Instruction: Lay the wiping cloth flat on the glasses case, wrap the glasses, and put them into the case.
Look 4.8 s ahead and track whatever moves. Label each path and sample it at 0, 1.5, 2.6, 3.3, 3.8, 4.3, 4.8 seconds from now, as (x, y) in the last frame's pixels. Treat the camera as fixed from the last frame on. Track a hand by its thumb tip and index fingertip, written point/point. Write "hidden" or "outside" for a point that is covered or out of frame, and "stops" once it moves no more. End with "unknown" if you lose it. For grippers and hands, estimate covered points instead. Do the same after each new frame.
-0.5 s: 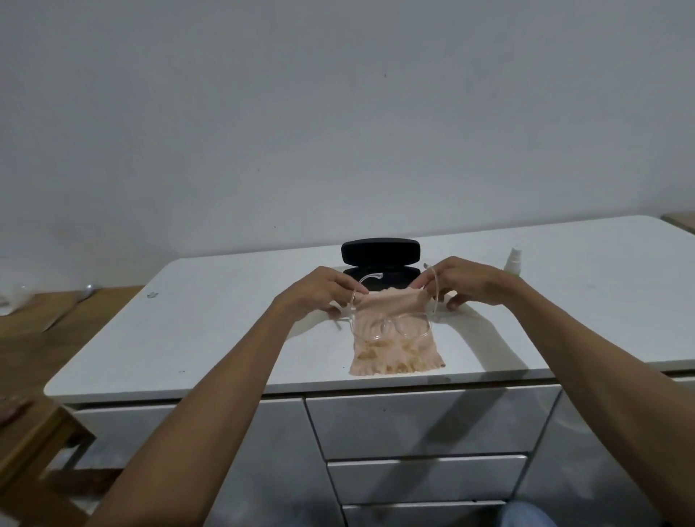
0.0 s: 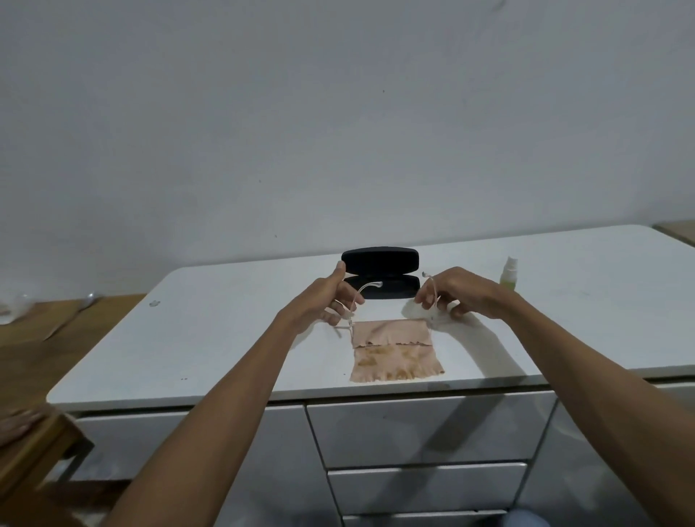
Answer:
peach wiping cloth: (394, 350) (393, 332) (392, 335) (392, 335) (390, 338) (390, 338) (387, 314)
clear-framed glasses: (393, 323) (393, 323) (395, 324) (386, 329) (387, 332) (390, 334) (387, 309)
left hand: (344, 262)/(361, 308) (358, 329)/(360, 333) (350, 314)/(362, 304) (349, 326)/(359, 316) (370, 330)/(372, 322) (372, 351)/(372, 326) (365, 325)/(369, 303)
right hand: (434, 297)/(424, 309) (428, 313)/(425, 313) (436, 288)/(436, 286) (403, 306)/(389, 306) (402, 326)/(399, 308) (407, 347)/(400, 313) (408, 319)/(397, 289)

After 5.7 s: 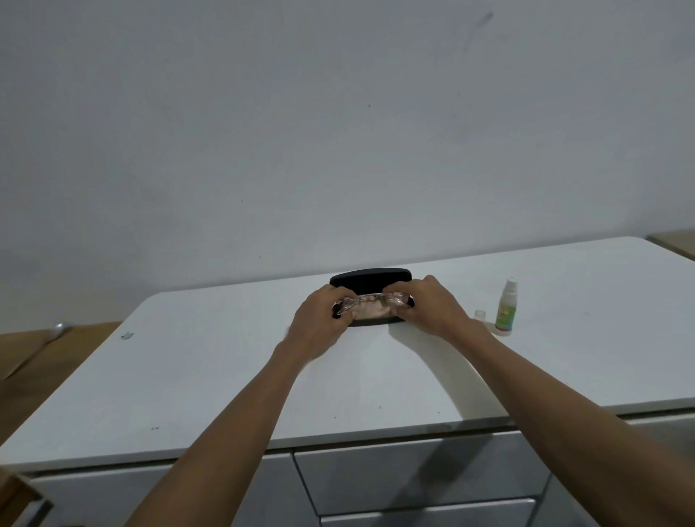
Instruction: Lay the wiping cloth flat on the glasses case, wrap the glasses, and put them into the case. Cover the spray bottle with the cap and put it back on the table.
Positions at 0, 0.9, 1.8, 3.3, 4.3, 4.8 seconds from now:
black glasses case: (371, 292) (371, 292) (371, 305) (351, 268) (362, 275) (362, 275)
small clear bottle cap: (479, 316) (479, 316) (479, 316) (479, 316) (477, 316) (476, 265)
left hand: (353, 312)/(357, 300) (344, 313)/(349, 300) (346, 294)/(347, 297) (340, 284)/(334, 268) (486, 332)/(492, 305) (487, 273)/(481, 262)
right hand: (397, 305)/(386, 289) (396, 306)/(384, 291) (386, 296)/(389, 291) (366, 278)/(364, 259) (501, 291)/(517, 270) (493, 311)/(499, 298)

